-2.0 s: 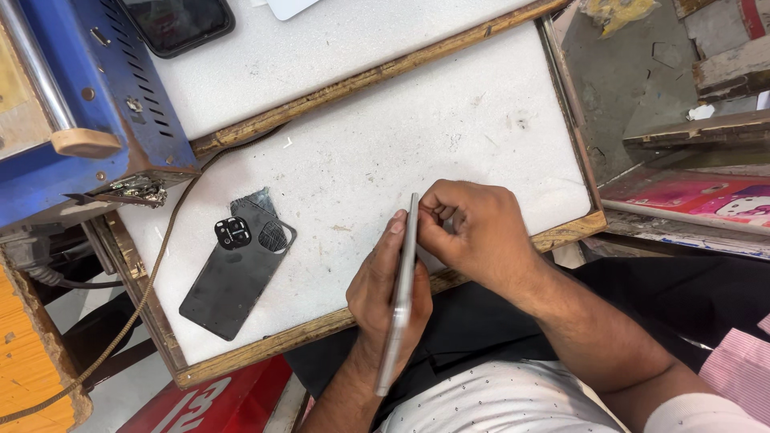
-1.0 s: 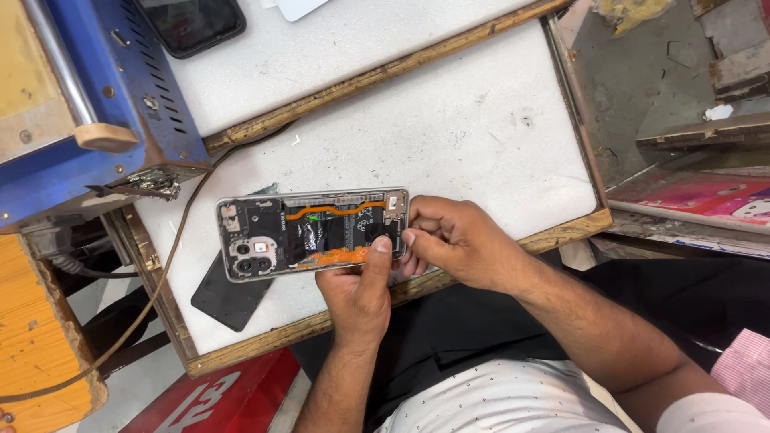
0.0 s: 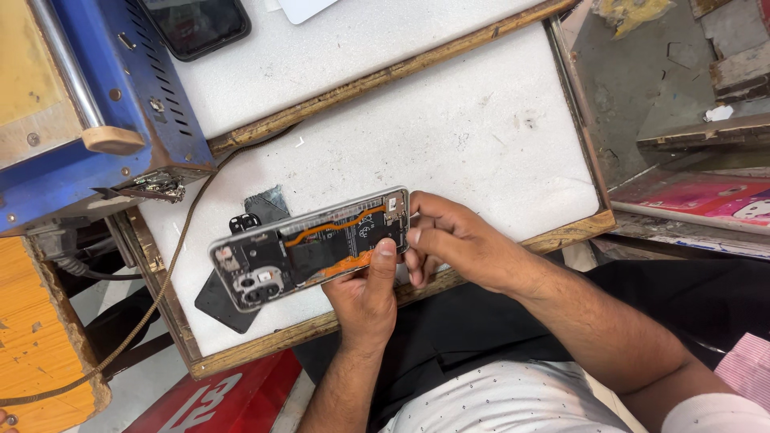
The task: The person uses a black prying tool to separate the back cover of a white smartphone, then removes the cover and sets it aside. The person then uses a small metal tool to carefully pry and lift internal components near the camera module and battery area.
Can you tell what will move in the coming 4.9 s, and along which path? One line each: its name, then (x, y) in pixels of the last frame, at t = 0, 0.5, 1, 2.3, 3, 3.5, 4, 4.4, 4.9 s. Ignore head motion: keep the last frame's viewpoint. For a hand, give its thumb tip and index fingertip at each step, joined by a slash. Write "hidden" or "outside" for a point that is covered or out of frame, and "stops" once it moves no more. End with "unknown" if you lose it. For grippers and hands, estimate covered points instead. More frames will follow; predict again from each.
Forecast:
smartphone with exposed internals: (312, 247) (309, 254) (310, 251) (332, 254) (429, 158) (423, 160) (426, 165) (422, 158) (438, 145)
left hand: (388, 245)/(386, 240) (389, 246)/(391, 243) (387, 245)/(389, 243) (397, 245)/(398, 243) (354, 224)/(341, 185) (354, 222)/(350, 195) (356, 221)/(358, 202) (353, 218)/(361, 199) (347, 216)/(353, 194)
right hand: (416, 236)/(393, 233) (409, 237)/(400, 239) (411, 239)/(398, 238) (417, 237)/(400, 236) (399, 211)/(390, 184) (401, 212)/(400, 189) (400, 215)/(391, 203) (403, 208)/(398, 193) (413, 198)/(406, 172)

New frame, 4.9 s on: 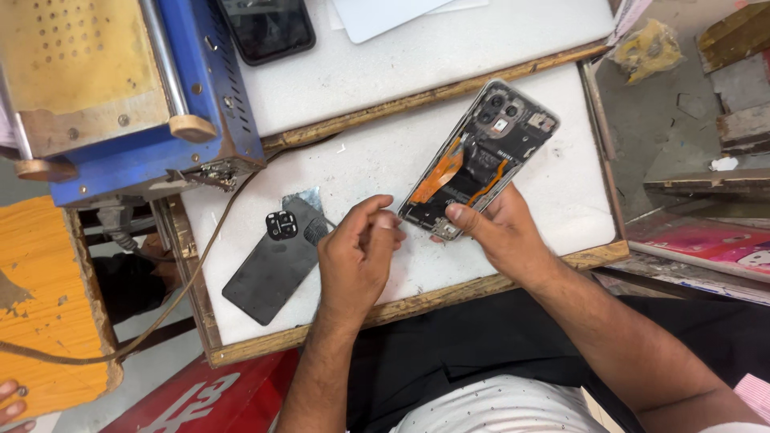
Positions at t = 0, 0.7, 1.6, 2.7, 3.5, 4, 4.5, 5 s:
smartphone with exposed internals: (478, 162) (468, 183) (463, 193) (462, 179) stops
left hand: (386, 221)/(392, 202) (392, 217)/(387, 223) (392, 227)/(385, 225) (399, 229)/(395, 232) (393, 236)/(397, 223) stops
right hand: (451, 208)/(444, 185) (438, 223)/(431, 217) (435, 233)/(431, 229) (443, 226)/(435, 195) (438, 230)/(431, 199) (438, 229)/(433, 201) (440, 228)/(437, 194) (442, 228)/(438, 195)

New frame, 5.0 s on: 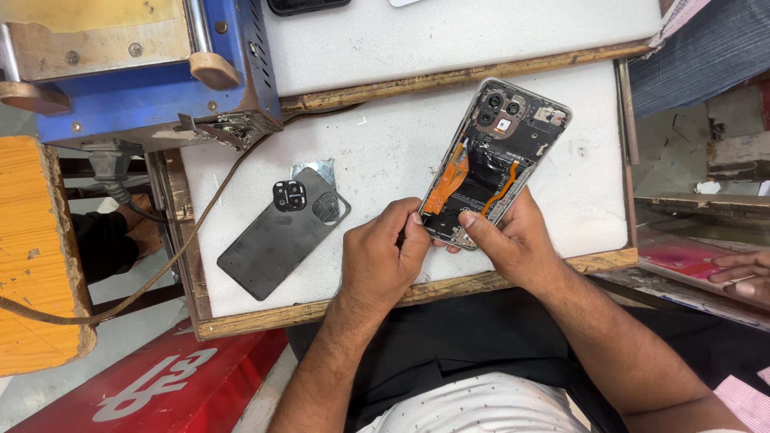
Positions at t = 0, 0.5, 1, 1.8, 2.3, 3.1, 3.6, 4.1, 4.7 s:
smartphone with exposed internals: (492, 165) (487, 166) (488, 166) (486, 166) (487, 167) (490, 170) (491, 164) (491, 168) (473, 156)
left hand: (416, 216)/(420, 204) (419, 217)/(422, 205) (419, 220)/(424, 205) (416, 223)/(422, 205) (415, 222)/(423, 206) (416, 221)/(421, 201) (414, 223)/(422, 204) (416, 220)/(423, 204) (404, 206)/(408, 181)
right hand: (468, 214)/(466, 179) (467, 214)/(464, 180) (466, 213)/(462, 180) (465, 213)/(458, 191) (467, 215)/(459, 193) (465, 214)/(458, 193) (467, 215)/(465, 181) (463, 217)/(459, 189) (449, 198)/(448, 172)

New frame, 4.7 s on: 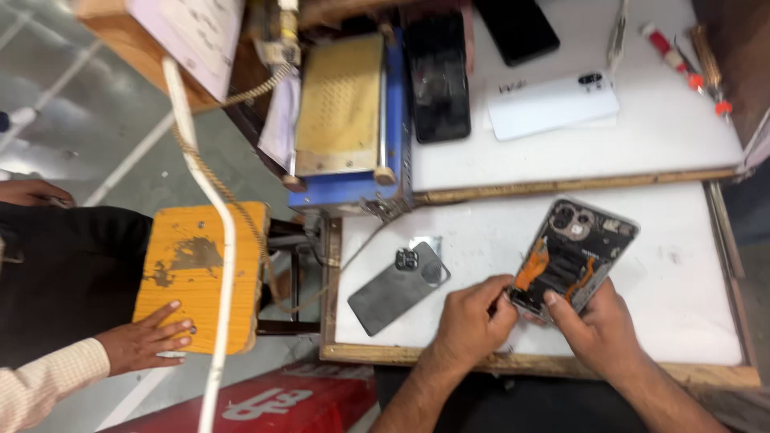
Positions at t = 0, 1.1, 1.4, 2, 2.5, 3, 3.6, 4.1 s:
smartphone with exposed internals: (571, 261) (568, 257) (575, 257) (576, 260) (571, 263) (570, 261) (579, 267) (565, 278)
left hand: (506, 294)/(511, 275) (505, 297)/(513, 278) (514, 291)/(520, 276) (516, 288)/(521, 282) (511, 291)/(519, 278) (509, 292)/(517, 274) (517, 292)/(512, 281) (513, 290)/(505, 294)
right hand: (548, 295)/(549, 272) (553, 292)/(554, 272) (556, 292)/(557, 271) (557, 294)/(553, 272) (549, 297)/(544, 281) (551, 295)/(545, 280) (549, 299)/(546, 288) (541, 308)/(542, 309)

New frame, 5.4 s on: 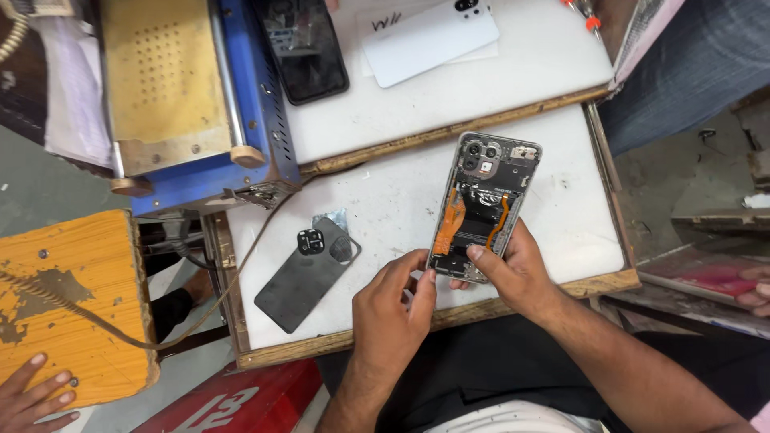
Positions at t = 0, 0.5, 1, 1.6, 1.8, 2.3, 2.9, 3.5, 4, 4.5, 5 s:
left hand: (431, 276)/(424, 253) (440, 267)/(427, 250) (428, 255)/(420, 260) (433, 280)/(429, 273) (427, 270)/(422, 252) (419, 253)/(414, 254) (431, 268)/(422, 252) (426, 270)/(421, 270) (428, 262)/(422, 255) (422, 269)/(417, 276) (421, 276)/(421, 277)
right hand: (475, 248)/(471, 221) (467, 251)/(455, 236) (460, 251)/(464, 233) (485, 238)/(478, 215) (476, 247)/(470, 224) (457, 259)/(456, 243) (467, 258)/(458, 246) (465, 263)/(463, 250) (460, 261)/(453, 249) (460, 266)/(455, 250) (475, 254)/(473, 226)

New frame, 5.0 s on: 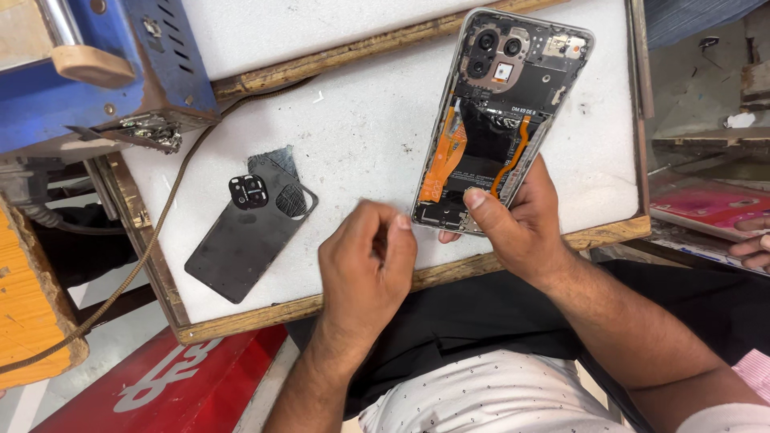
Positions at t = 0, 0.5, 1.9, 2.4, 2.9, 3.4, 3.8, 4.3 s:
smartphone with exposed internals: (497, 125) (498, 130) (501, 131) (501, 131) (504, 134) (492, 134) (441, 167) (436, 187)
left hand: (401, 221)/(400, 222) (414, 209)/(418, 194) (419, 209)/(420, 193) (415, 208)/(418, 193) (416, 206)/(421, 194) (414, 222)/(421, 196) (418, 218)/(414, 184) (355, 190)/(345, 141)
right hand: (476, 192)/(474, 151) (471, 197)/(470, 156) (473, 196)/(474, 158) (472, 196)/(476, 155) (473, 197)/(471, 162) (476, 198)/(471, 156) (462, 219)/(441, 176) (481, 204)/(458, 168)

